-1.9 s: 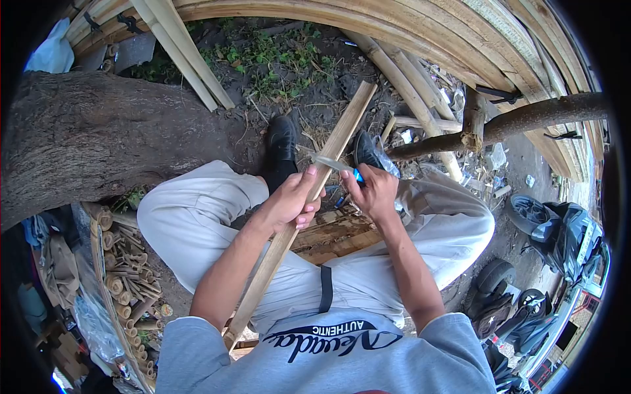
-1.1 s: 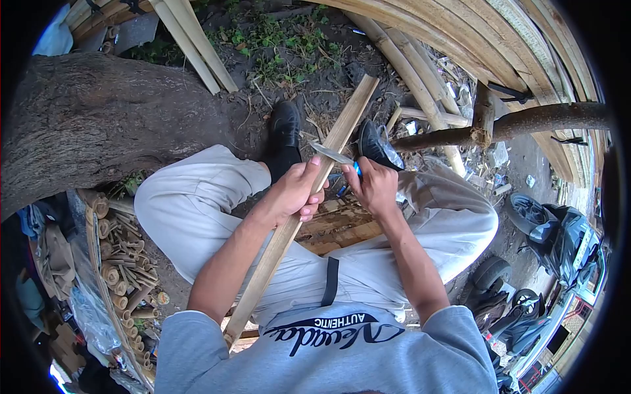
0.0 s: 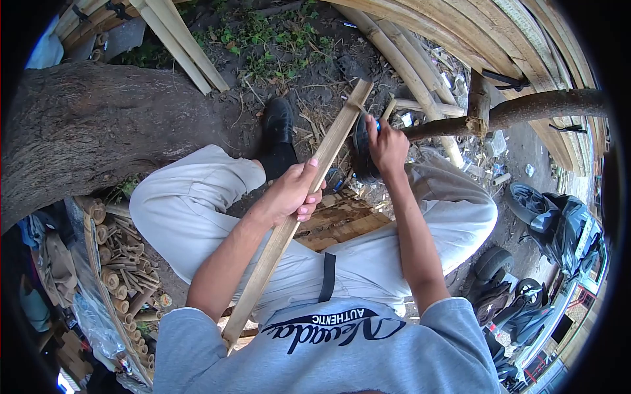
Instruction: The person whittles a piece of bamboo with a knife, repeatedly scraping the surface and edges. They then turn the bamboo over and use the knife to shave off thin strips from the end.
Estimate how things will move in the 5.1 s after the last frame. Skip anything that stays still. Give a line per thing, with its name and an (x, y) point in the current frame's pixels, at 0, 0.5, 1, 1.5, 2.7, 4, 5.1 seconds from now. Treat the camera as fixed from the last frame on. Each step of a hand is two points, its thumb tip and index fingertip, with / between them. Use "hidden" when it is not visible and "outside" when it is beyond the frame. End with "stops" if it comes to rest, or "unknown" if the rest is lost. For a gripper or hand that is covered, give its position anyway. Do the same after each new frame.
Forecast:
flat bamboo strip: (312, 185) (315, 185) (318, 180) (320, 196) (335, 139) (354, 137) (353, 129)
blue-handled knife: (370, 117) (377, 115) (392, 111) (390, 123) (372, 130) (368, 126) (380, 103)
left hand: (314, 155)/(321, 185) (316, 162)/(323, 192) (320, 162)/(325, 193) (329, 161)/(340, 183) (373, 75)/(380, 91) (330, 171)/(344, 198) (323, 177)/(336, 207)
right hand: (367, 117)/(378, 133) (375, 118)/(384, 130) (390, 119)/(375, 141) (377, 124)/(375, 144) (352, 122)/(346, 142) (368, 128)/(381, 134) (381, 105)/(393, 112)

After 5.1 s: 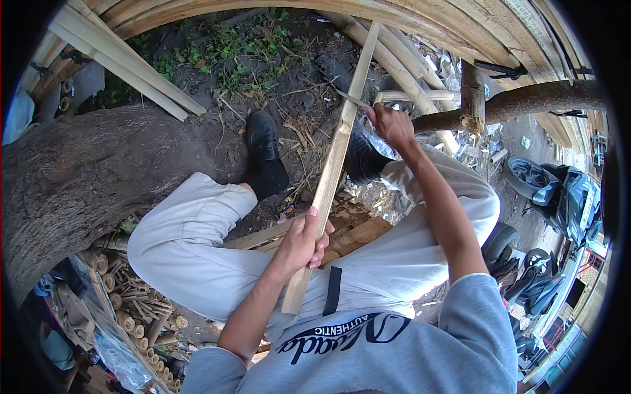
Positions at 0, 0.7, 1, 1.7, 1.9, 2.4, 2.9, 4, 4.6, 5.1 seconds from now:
flat bamboo strip: (338, 148) (336, 149) (338, 153) (341, 155) (340, 155) (342, 152) (345, 162) (321, 153) (321, 153) (330, 157)
blue-handled knife: (365, 106) (356, 115) (361, 130) (359, 131) (355, 143) (358, 128) (404, 119) (330, 147) (327, 168) (376, 93)
left hand: (313, 206)/(330, 232) (309, 197)/(332, 223) (312, 202)/(333, 228) (314, 200)/(335, 226) (316, 202)/(334, 227) (320, 192)/(335, 216) (320, 214)/(332, 238) (305, 188)/(326, 209) (306, 185)/(328, 208) (310, 195)/(330, 217)
right hand: (366, 110)/(381, 114) (361, 118)/(370, 124) (363, 135)/(379, 136) (361, 135)/(373, 141) (356, 148)/(372, 150) (358, 133)/(372, 136) (396, 117)/(401, 127) (329, 149)/(348, 152) (326, 173)/(345, 169) (369, 90)/(378, 100)

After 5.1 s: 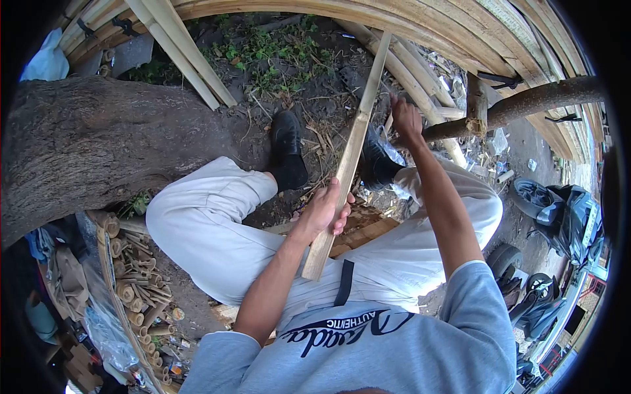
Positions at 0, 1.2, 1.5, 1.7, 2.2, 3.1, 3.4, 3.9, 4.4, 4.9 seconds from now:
blue-handled knife: (393, 100) (378, 131) (359, 166) (350, 186) (349, 178) (356, 167) (381, 127) (355, 180) stops
left hand: (334, 176)/(349, 200) (365, 201)/(352, 212) (362, 199)/(353, 203) (360, 208)/(356, 209) (354, 202)/(357, 194) (361, 201)/(356, 202) (362, 207)/(357, 207) (350, 195)/(356, 193) (348, 202)/(351, 203) (355, 202)/(351, 204)
right hand: (388, 96)/(395, 107) (380, 138)/(391, 140) (361, 165)/(368, 172) (354, 190)/(365, 192) (351, 183)/(367, 180) (360, 169)/(373, 170) (380, 127)/(391, 132) (359, 189)/(370, 185) (350, 191)/(367, 189) (355, 183)/(370, 182)

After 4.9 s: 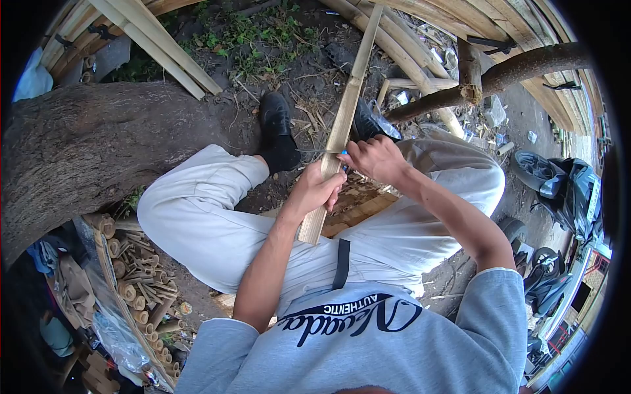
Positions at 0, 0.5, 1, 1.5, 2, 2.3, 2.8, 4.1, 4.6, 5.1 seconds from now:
flat bamboo strip: (345, 116) (350, 115) (352, 118) (334, 107) stops
blue-handled knife: (340, 153) (371, 111) (368, 106) (346, 150) (343, 137) (347, 122) (341, 144) (337, 151) (338, 153) (340, 143)
right hand: (345, 157)/(362, 155) (374, 114)/(387, 120) (370, 107)/(382, 110) (354, 157)/(366, 156) (348, 144)/(361, 144) (353, 127)/(364, 129) (348, 151)/(363, 147) (343, 153)/(356, 155) (343, 160)/(360, 156) (343, 151)/(358, 144)

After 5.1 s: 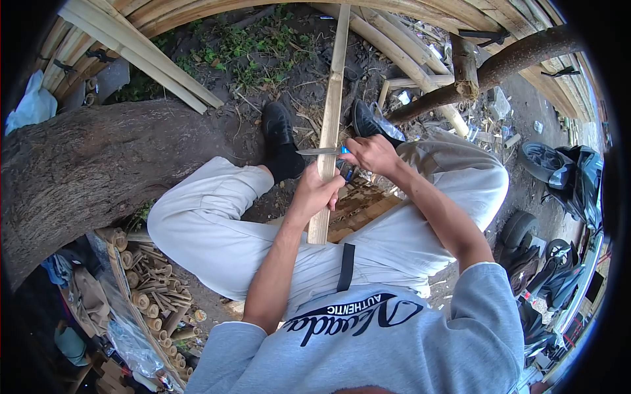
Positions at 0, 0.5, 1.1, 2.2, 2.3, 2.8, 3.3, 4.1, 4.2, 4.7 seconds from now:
flat bamboo strip: (332, 116) (335, 119) (343, 116) (343, 112) (340, 112) (339, 107) (346, 114) (332, 109) stops
blue-handled knife: (338, 151) (363, 107) (353, 125) (344, 132) (333, 153) (358, 118) (353, 124) (349, 163) (349, 156) (350, 162)
left hand: (344, 180)/(339, 176) (345, 178)/(340, 179) (353, 183)/(346, 179) (350, 176)/(343, 175) (349, 174)/(342, 173) (331, 149)/(344, 157) (349, 160)/(352, 172) (351, 173)/(348, 174) (349, 173)/(349, 172) (352, 183)/(351, 182)
right hand: (341, 158)/(356, 150) (366, 110)/(374, 119) (357, 132)/(370, 132) (349, 133)/(359, 135) (340, 155)/(354, 156) (364, 122)/(373, 133) (343, 136)/(340, 146) (353, 164)/(367, 170) (353, 160)/(366, 166) (352, 167)/(370, 171)

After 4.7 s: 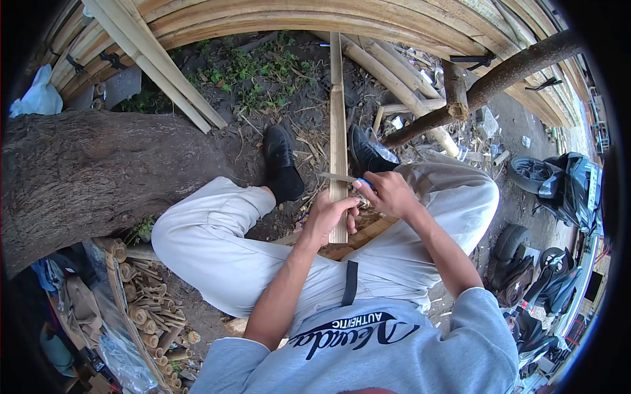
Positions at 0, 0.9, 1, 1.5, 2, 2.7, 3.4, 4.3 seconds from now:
blue-handled knife: (354, 180) (341, 177) (343, 166) (347, 172) (357, 155) (354, 149) (341, 165) (347, 140)
left hand: (357, 199)/(356, 199) (345, 205)/(344, 205) (345, 202)/(343, 202) (348, 196)/(346, 199) (353, 207)/(349, 202) (352, 207)/(350, 203) (345, 199)/(343, 196) (348, 206)/(345, 201)
right hand: (357, 185)/(372, 188) (342, 183)/(356, 176) (348, 166)/(362, 165) (350, 177)/(364, 180) (359, 158)/(374, 163) (357, 154)/(373, 162) (342, 168)/(356, 165) (349, 146)/(364, 146)

